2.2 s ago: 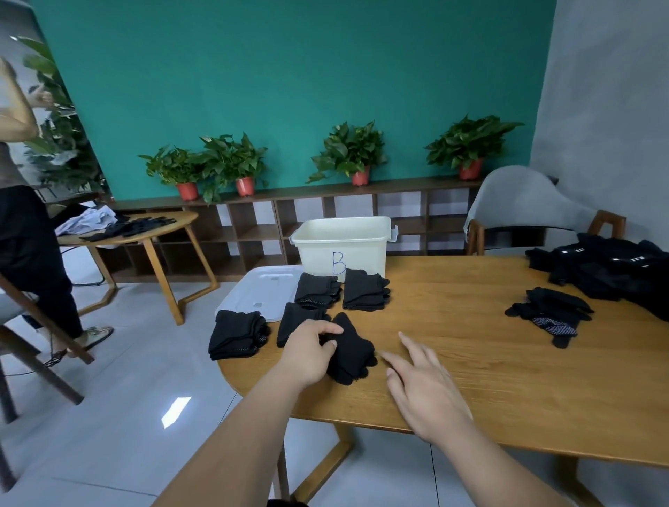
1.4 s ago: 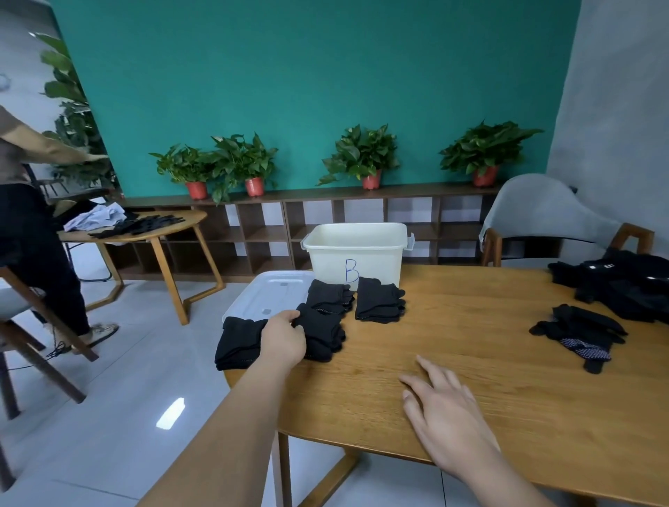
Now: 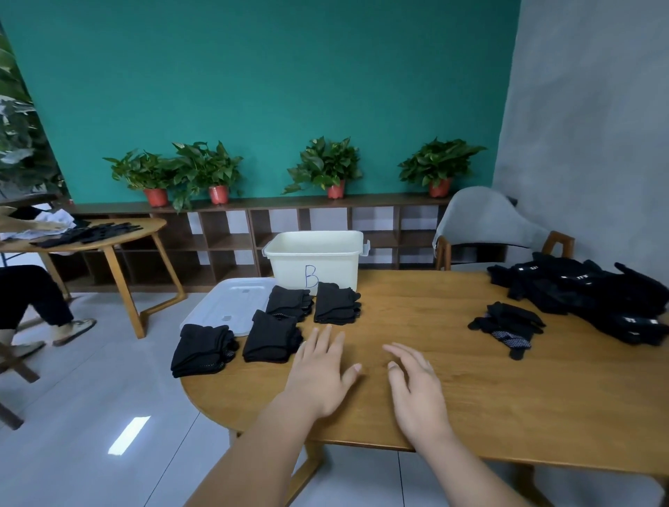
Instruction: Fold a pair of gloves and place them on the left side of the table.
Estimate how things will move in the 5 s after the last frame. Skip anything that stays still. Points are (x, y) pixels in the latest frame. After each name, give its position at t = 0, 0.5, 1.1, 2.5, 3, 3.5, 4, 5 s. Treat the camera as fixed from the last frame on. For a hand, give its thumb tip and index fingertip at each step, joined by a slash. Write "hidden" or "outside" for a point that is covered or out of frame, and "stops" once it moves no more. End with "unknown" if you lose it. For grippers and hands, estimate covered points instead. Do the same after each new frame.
black glove with grip dots: (515, 317) (515, 317) (515, 317) (480, 322) (449, 279) (432, 350) (434, 371) (432, 372)
left hand: (358, 360)/(341, 327) (450, 372)/(430, 340) (462, 377)/(443, 349) (443, 359)/(428, 339) (419, 343)/(404, 318) (422, 356)/(417, 335) (433, 372)/(431, 350) (432, 373)/(429, 352)
right hand: (393, 364)/(381, 348) (490, 365)/(489, 347) (484, 342)/(498, 332) (486, 297)/(482, 290) (475, 267)/(472, 256) (441, 372)/(435, 365) (449, 364)/(441, 352) (446, 365)/(442, 359)

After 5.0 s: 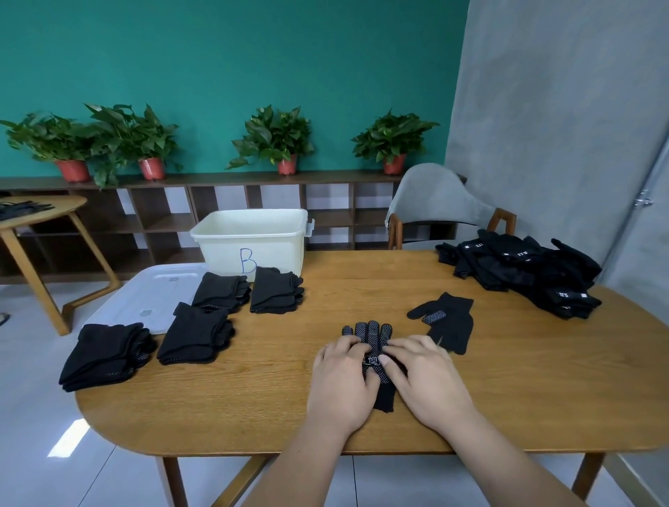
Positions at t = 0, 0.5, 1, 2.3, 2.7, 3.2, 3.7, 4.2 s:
black glove with grip dots: (372, 362) (376, 352) (349, 339) (320, 345) stops
black glove with grip dots: (446, 319) (446, 319) (450, 320) (411, 353) (400, 351) (396, 352) (397, 352) (410, 330)
left hand: (371, 364)/(370, 340) (392, 365)/(375, 331) (379, 360)/(366, 338) (349, 370)/(346, 348) stops
right hand: (385, 355)/(383, 346) (409, 347)/(414, 327) (425, 349)/(432, 337) (428, 340)/(432, 339) (421, 337)/(425, 341) (408, 347)/(424, 339) (411, 333)/(414, 335) (408, 277)/(406, 273)

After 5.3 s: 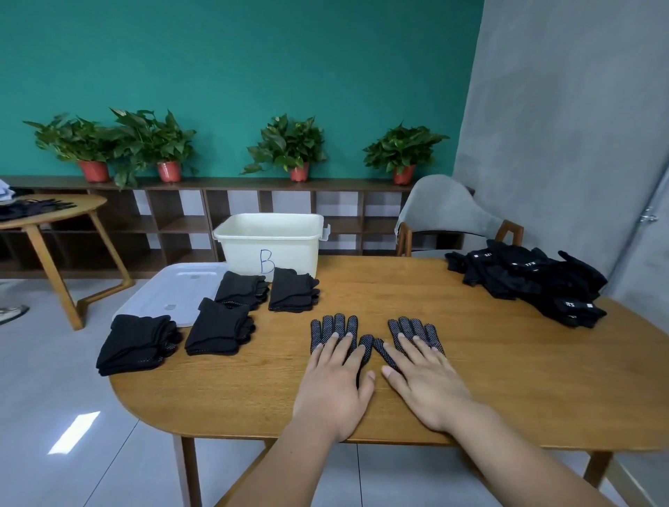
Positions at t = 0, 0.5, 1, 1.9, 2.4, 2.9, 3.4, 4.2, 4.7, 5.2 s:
black glove with grip dots: (339, 339) (339, 339) (339, 339) (338, 354) (358, 367) (375, 373) (427, 356) (398, 353) (402, 352) (397, 357)
black glove with grip dots: (410, 341) (427, 350) (416, 350) (409, 348) (412, 350) (411, 349) (416, 347) (404, 343) (408, 346) (402, 347)
left hand: (372, 367)/(362, 340) (377, 377)/(367, 343) (373, 377)/(365, 355) (355, 375)/(357, 374) (366, 378)/(366, 373) (377, 382)/(370, 363) (375, 376)/(368, 360) (390, 398)/(393, 373) (392, 399)/(392, 375) (390, 401)/(389, 357)
right hand: (386, 367)/(388, 340) (390, 367)/(392, 341) (397, 378)/(388, 367) (402, 378)/(397, 370) (382, 393)/(388, 388) (407, 380)/(406, 374) (436, 299)/(425, 289) (420, 374)/(405, 364) (414, 392)/(403, 383) (405, 361)/(397, 344)

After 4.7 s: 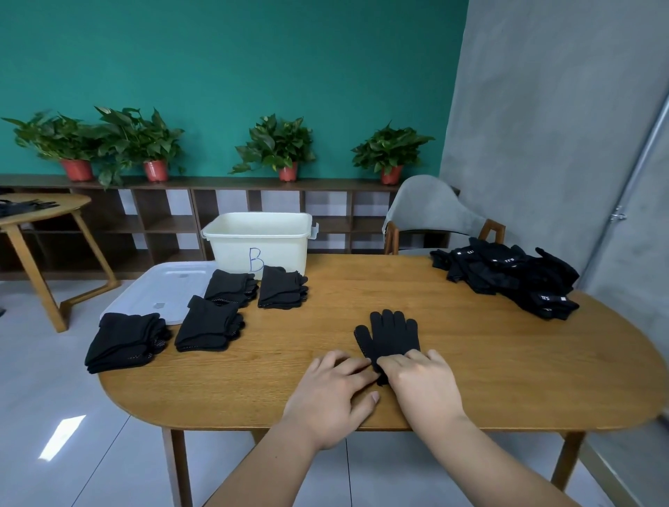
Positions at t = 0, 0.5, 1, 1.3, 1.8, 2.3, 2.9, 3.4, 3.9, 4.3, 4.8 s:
black glove with grip dots: (387, 343) (382, 347) (382, 347) (382, 347) (375, 368) (369, 356) (366, 348) (367, 347) (367, 347) (369, 351) (379, 350)
black glove with grip dots: (392, 338) (386, 338) (386, 338) (386, 338) (378, 362) (373, 349) (369, 343) (370, 343) (369, 343) (371, 346) (382, 345)
left hand: (377, 388)/(378, 366) (376, 390)/(375, 349) (379, 391)/(382, 359) (375, 386)/(371, 351) (373, 378)/(361, 350) (366, 368)/(352, 337) (356, 376)/(355, 362) (357, 375)/(355, 363) (356, 373)/(358, 356) (352, 364)/(351, 345) (341, 363)/(348, 346)
right hand: (399, 382)/(389, 373) (390, 352)/(382, 337) (373, 331)/(378, 314) (367, 338)/(374, 316) (386, 349)/(377, 327) (384, 361)/(376, 347) (372, 384)/(372, 380) (369, 386)/(369, 376) (371, 374)/(373, 369) (382, 370)/(375, 360) (395, 349)/(399, 352)

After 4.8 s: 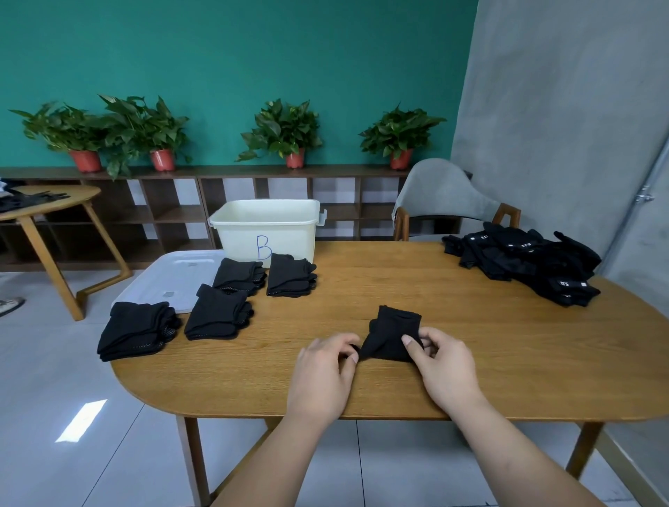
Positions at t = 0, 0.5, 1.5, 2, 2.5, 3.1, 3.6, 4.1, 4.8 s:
black glove with grip dots: (390, 338) (391, 339) (390, 336) (379, 330) (383, 334) (374, 335) (325, 349) (277, 353) (272, 346)
black glove with grip dots: (393, 333) (393, 335) (393, 333) (382, 327) (385, 331) (376, 331) (327, 346) (279, 350) (274, 342)
left hand: (352, 351)/(358, 334) (375, 362)/(368, 321) (369, 365)/(367, 333) (376, 367)/(370, 327) (376, 365)/(377, 335) (355, 349)/(350, 335) (304, 344)/(302, 331) (258, 355)/(253, 341) (255, 338)/(260, 321)
right hand: (407, 337)/(410, 341) (407, 331)/(410, 322) (410, 327)/(420, 311) (384, 339)/(388, 310) (400, 346)/(395, 329) (387, 349)/(380, 333) (340, 368)/(333, 353) (293, 366)/(285, 351) (313, 342)/(307, 340)

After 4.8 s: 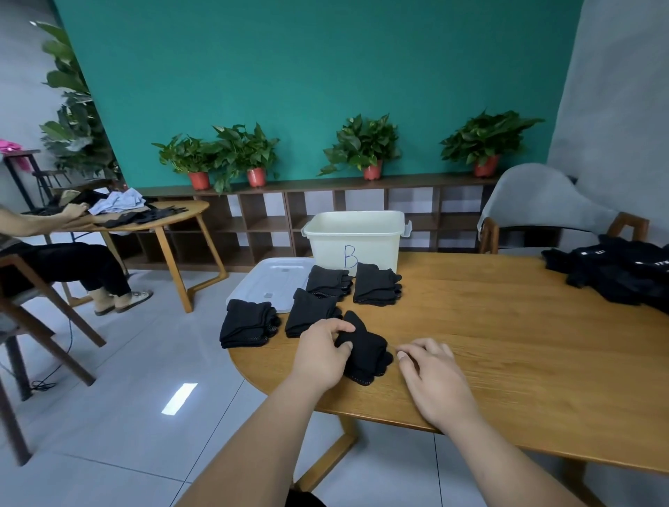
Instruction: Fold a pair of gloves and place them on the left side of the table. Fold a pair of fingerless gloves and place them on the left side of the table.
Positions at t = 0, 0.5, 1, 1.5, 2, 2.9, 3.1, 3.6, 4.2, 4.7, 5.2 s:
black glove with grip dots: (363, 350) (329, 288) (316, 308) stops
black glove with grip dots: (365, 347) (331, 285) (318, 305) stops
pile of black fingerless gloves: (617, 269) (617, 269) (617, 269) (617, 269) (617, 269) (617, 269) (617, 269) outside (658, 215) (559, 262) (541, 255)
left hand: (348, 341)/(353, 325) (312, 286)/(317, 271) (293, 303)/(294, 286) (343, 321)/(325, 294) (379, 327)/(365, 293) (548, 337)/(524, 310) (550, 322)/(527, 295) (560, 314)/(529, 283) (558, 320)/(527, 286) (501, 299)/(483, 283) (490, 321)/(471, 286)
right hand: (404, 351)/(396, 348) (401, 351)/(395, 351) (399, 353)/(393, 353) (398, 353)/(393, 352) (424, 343)/(414, 334) (635, 308)/(649, 298) (634, 289)/(660, 266) (594, 263)/(638, 241) (579, 281)/(602, 265) (500, 312)/(505, 282) (492, 301)/(500, 263)

